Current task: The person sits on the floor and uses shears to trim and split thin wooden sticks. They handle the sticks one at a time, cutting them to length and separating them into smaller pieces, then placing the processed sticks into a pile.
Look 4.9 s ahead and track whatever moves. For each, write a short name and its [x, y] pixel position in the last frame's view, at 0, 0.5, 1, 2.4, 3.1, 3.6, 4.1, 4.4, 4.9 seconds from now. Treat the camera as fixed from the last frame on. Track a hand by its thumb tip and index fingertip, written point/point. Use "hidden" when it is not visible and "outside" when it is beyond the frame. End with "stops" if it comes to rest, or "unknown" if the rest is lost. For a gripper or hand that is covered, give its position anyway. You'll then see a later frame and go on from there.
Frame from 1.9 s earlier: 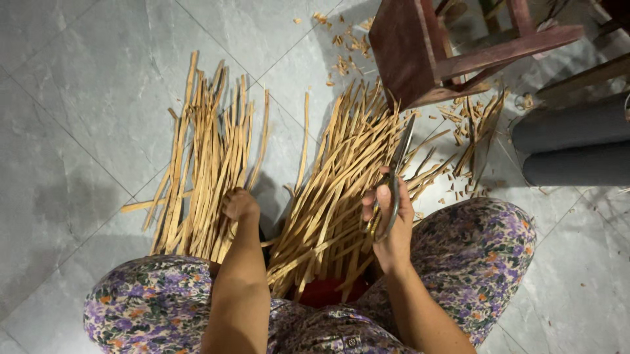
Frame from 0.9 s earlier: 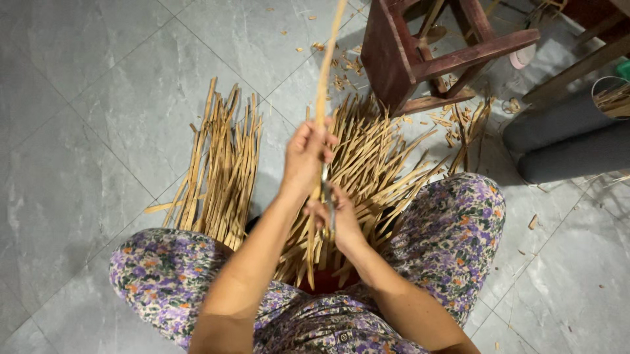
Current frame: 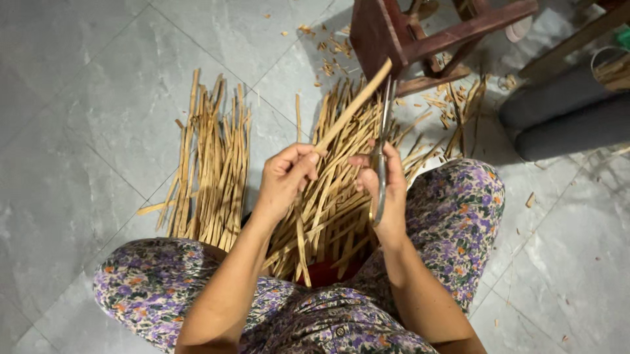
metal shears: [381, 149] [402, 148] [368, 161] [347, 174] [370, 163] [371, 160] [367, 167] [353, 174] [346, 183]
long thin tan stick: [313, 155] [334, 170] [326, 142] [437, 257] [437, 283] [324, 98] hidden hidden hidden
left hand: [314, 157]/[321, 155] [334, 174]/[343, 175] [329, 142]/[339, 140] [338, 198]/[340, 181] [362, 265]/[361, 256] [285, 144]/[285, 126] [339, 227]/[333, 215] [279, 180]/[271, 175] [252, 201]/[244, 200]
right hand: [363, 168]/[371, 142] [383, 170]/[390, 143] [343, 173]/[356, 155] [333, 169]/[339, 164] [357, 161]/[366, 153] [358, 162]/[367, 152] [354, 170]/[361, 160] [340, 179]/[346, 167] [335, 191]/[340, 179]

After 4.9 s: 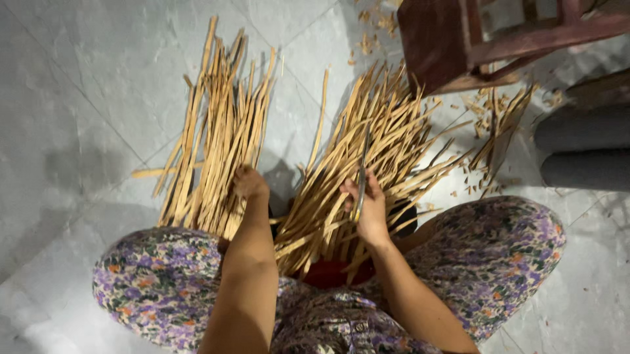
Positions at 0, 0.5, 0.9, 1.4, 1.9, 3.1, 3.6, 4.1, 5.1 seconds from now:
metal shears: [362, 174] [356, 162] [360, 144] [370, 146] [419, 145] [452, 153] [459, 162] [430, 155] [444, 155]
pair of thin tan sticks: [253, 157] [276, 132] [294, 107] [308, 118] [312, 144] [323, 167] [320, 167] [330, 170] [352, 182]
left hand: [253, 170]/[244, 166] [278, 125]/[274, 124] [299, 106]/[302, 108] [308, 123]/[313, 124] [314, 146]/[316, 145] [324, 172]/[332, 171] [322, 171]/[329, 168] [332, 177]/[337, 176] [346, 194]/[352, 171]
right hand: [349, 181]/[355, 168] [344, 170]/[350, 157] [346, 154]/[351, 141] [359, 156]/[366, 137] [399, 159]/[413, 136] [433, 162]/[444, 140] [436, 168]/[445, 148] [407, 173]/[418, 146] [424, 168]/[435, 145]

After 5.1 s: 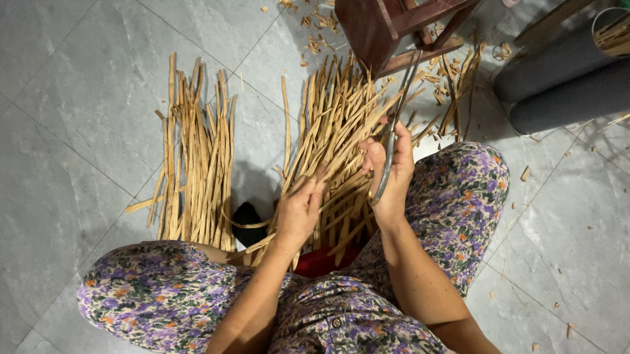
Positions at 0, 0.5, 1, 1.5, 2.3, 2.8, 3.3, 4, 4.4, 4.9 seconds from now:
metal shears: [393, 126] [397, 126] [412, 126] [393, 129] [372, 140] [363, 133] [385, 128] [327, 155] [332, 165] [357, 144]
pair of thin tan sticks: [325, 174] [339, 178] [314, 147] hidden hidden hidden hidden hidden hidden hidden
wide flat tan stick: hidden hidden hidden hidden [245, 172] [241, 122] [320, 138] [310, 152] [298, 169] [323, 181]
slender tan stick: hidden hidden hidden hidden [254, 146] [242, 144] [235, 158] stops
left hand: [322, 187]/[323, 164] [337, 196]/[340, 172] [318, 158]/[313, 144] [325, 174]/[310, 173] [240, 181]/[236, 183] [245, 132]/[244, 129] [309, 165]/[317, 155] [303, 139]/[297, 118] [300, 142]/[293, 126] [328, 170]/[325, 154]
right hand: [375, 141]/[385, 120] [378, 143]/[389, 122] [396, 137]/[401, 119] [380, 142]/[384, 126] [361, 155]/[364, 141] [350, 149]/[352, 133] [358, 143]/[377, 118] [303, 185]/[316, 154] [314, 178]/[321, 149] [342, 166]/[345, 138]

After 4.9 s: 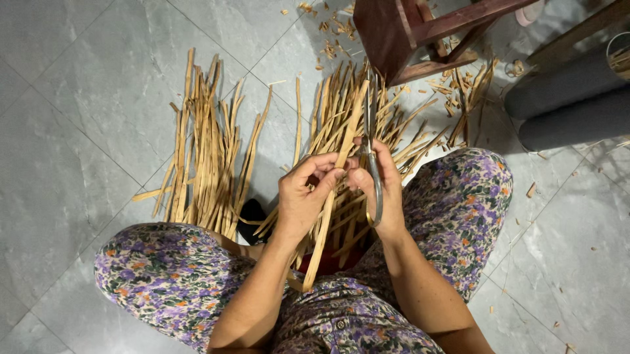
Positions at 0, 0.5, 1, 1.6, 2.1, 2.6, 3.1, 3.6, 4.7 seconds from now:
metal shears: [370, 148] [367, 149] [373, 147] [380, 144] [395, 141] [353, 169] [478, 143] [458, 139] [399, 147]
wide flat tan stick: [335, 182] [336, 185] [339, 186] [338, 187] [339, 185] [331, 159] [365, 161] [349, 157] hidden
slender tan stick: [249, 154] [249, 154] [249, 154] [249, 154] [249, 154] [249, 154] [249, 154] [249, 154] [263, 126]
left hand: [340, 172]/[338, 156] [341, 173]/[339, 157] [344, 172]/[342, 156] [346, 172]/[344, 155] [345, 174]/[345, 158] [339, 159]/[334, 137] [339, 191]/[347, 186] [340, 164]/[332, 156] [264, 137]/[265, 134]
right hand: [355, 168]/[359, 141] [350, 172]/[357, 142] [352, 169]/[361, 143] [359, 165]/[369, 144] [369, 160]/[377, 141] [325, 183]/[336, 161] [445, 146]/[467, 127] [428, 149]/[445, 129] [374, 156]/[385, 139]

